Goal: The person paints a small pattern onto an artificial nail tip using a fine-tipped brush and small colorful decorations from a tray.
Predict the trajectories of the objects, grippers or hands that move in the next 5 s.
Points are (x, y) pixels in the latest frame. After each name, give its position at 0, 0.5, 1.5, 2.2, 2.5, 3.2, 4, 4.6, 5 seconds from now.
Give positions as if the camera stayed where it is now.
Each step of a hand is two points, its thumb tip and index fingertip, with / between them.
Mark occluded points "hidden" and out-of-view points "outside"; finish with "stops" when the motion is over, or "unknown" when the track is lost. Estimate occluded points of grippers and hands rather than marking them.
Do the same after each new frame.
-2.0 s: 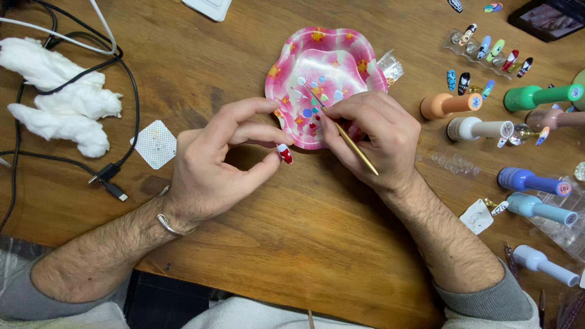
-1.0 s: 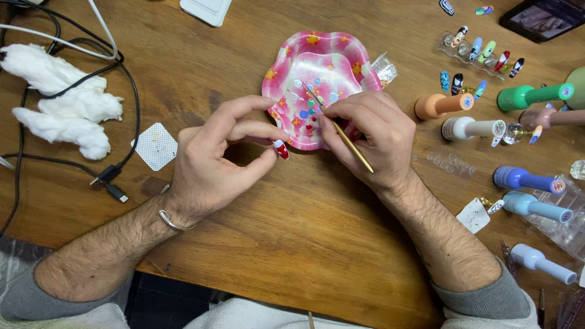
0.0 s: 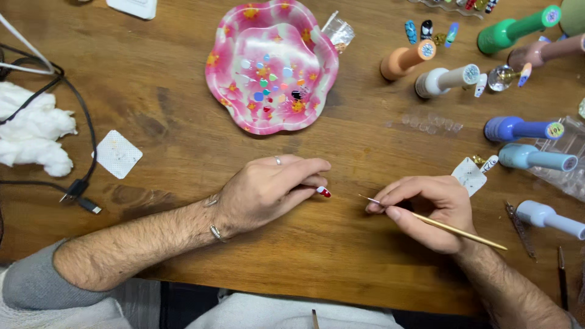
gold-handled fine nail brush: (437, 224) (457, 218) (458, 212) (449, 212) stops
red and white artificial nail tip: (324, 192) (362, 184) (365, 183) (363, 177) stops
left hand: (313, 186)/(328, 166) (352, 180)/(368, 165) (355, 178)/(370, 163) (359, 175)/(368, 140) stops
right hand: (384, 207)/(381, 206) (394, 194)/(400, 199) (395, 190)/(400, 194) (392, 190)/(397, 191) (390, 192)/(396, 191) (389, 194)/(395, 194) stops

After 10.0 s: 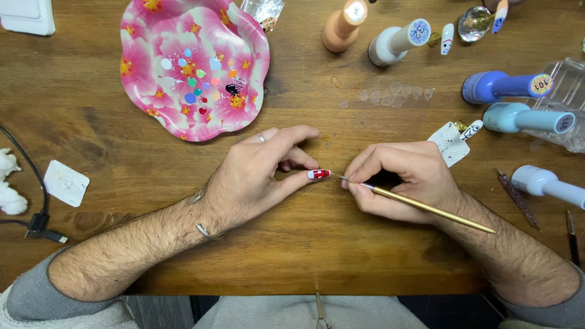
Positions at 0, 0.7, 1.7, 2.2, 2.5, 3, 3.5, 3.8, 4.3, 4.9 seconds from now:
gold-handled fine nail brush: (414, 203) (415, 205) (427, 191) (415, 190) (397, 174) (314, 147) (236, 119) (193, 107) (196, 116) (192, 119)
red and white artificial nail tip: (319, 174) (320, 174) (312, 170) (306, 179) (290, 194) (203, 226) (70, 173) (62, 172) (65, 179) (73, 175)
left hand: (317, 176)/(315, 138) (318, 175)/(315, 139) (302, 170)/(306, 121) (300, 179)/(304, 135) (285, 192)/(287, 154) (204, 222)/(182, 186) (76, 168)/(0, 141) (69, 161)/outside (71, 165)/(8, 144) (77, 161)/(13, 140)
right hand: (347, 184)/(358, 186) (346, 186)/(360, 190) (374, 167)/(376, 152) (363, 173)/(360, 168) (374, 149)/(365, 135) (287, 136)/(286, 133) (209, 91)/(203, 94) (168, 95)/(164, 96) (173, 108)/(162, 108) (168, 109)/(158, 113)

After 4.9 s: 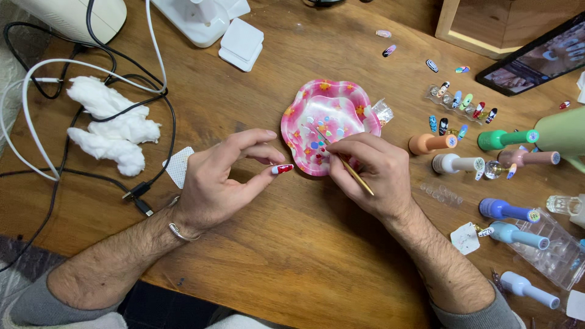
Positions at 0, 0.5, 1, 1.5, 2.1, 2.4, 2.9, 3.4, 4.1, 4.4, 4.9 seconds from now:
gold-handled fine nail brush: (346, 163) (359, 169) (352, 160) (347, 164) (349, 166) (354, 164) (376, 175) (395, 180) (457, 276) (472, 273) (472, 261)
red and white artificial nail tip: (282, 169) (284, 171) (285, 173) (285, 175) (285, 173) (284, 174) (287, 175) (293, 179) (378, 226) (388, 230) (392, 228)
left hand: (279, 161)/(277, 137) (279, 164)/(279, 139) (279, 166)/(279, 141) (280, 167)/(282, 143) (280, 167)/(280, 141) (279, 169)/(279, 141) (281, 168)/(281, 144) (285, 173)/(290, 156) (372, 224)/(388, 207) (382, 228)/(397, 217) (388, 227)/(397, 218)
right hand: (329, 151)/(326, 152) (345, 155)/(339, 151) (338, 152)/(334, 145) (333, 153)/(327, 153) (333, 155)/(327, 151) (342, 153)/(335, 141) (345, 153)/(352, 149) (362, 163)/(367, 154) (410, 257)/(416, 254) (424, 249)/(429, 248) (420, 236)/(424, 240)

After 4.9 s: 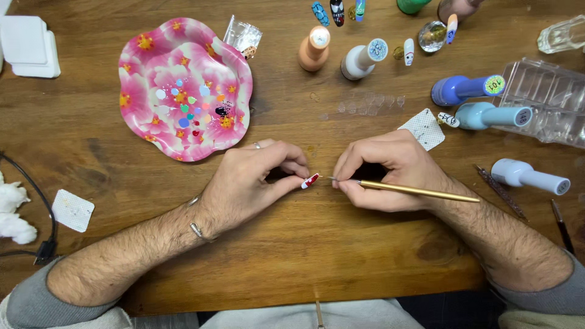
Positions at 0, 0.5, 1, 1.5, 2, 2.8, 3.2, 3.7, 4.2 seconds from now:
left hand: (307, 180)/(308, 167) (305, 175)/(299, 165) stops

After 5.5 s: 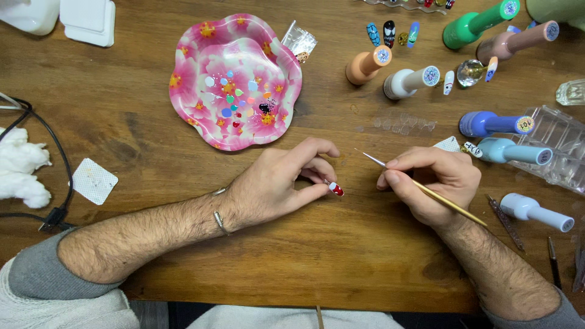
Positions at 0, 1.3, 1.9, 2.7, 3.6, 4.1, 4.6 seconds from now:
gold-handled fine nail brush: (427, 191) (278, 108) (265, 112) (268, 114) (282, 104) (279, 113) (274, 114)
red and white artificial nail tip: (336, 189) (165, 141) (167, 141) (164, 143) (171, 142) stops
left hand: (332, 191)/(333, 161) (167, 147)/(159, 142) (168, 148)/(157, 148) (165, 148)/(154, 148) (169, 150)/(161, 147) stops
right hand: (387, 169)/(391, 167) (261, 102)/(262, 101) (259, 107)/(254, 103) (264, 104)/(259, 105) (284, 97)/(267, 84) (269, 102)/(263, 102) (263, 106)/(260, 107)

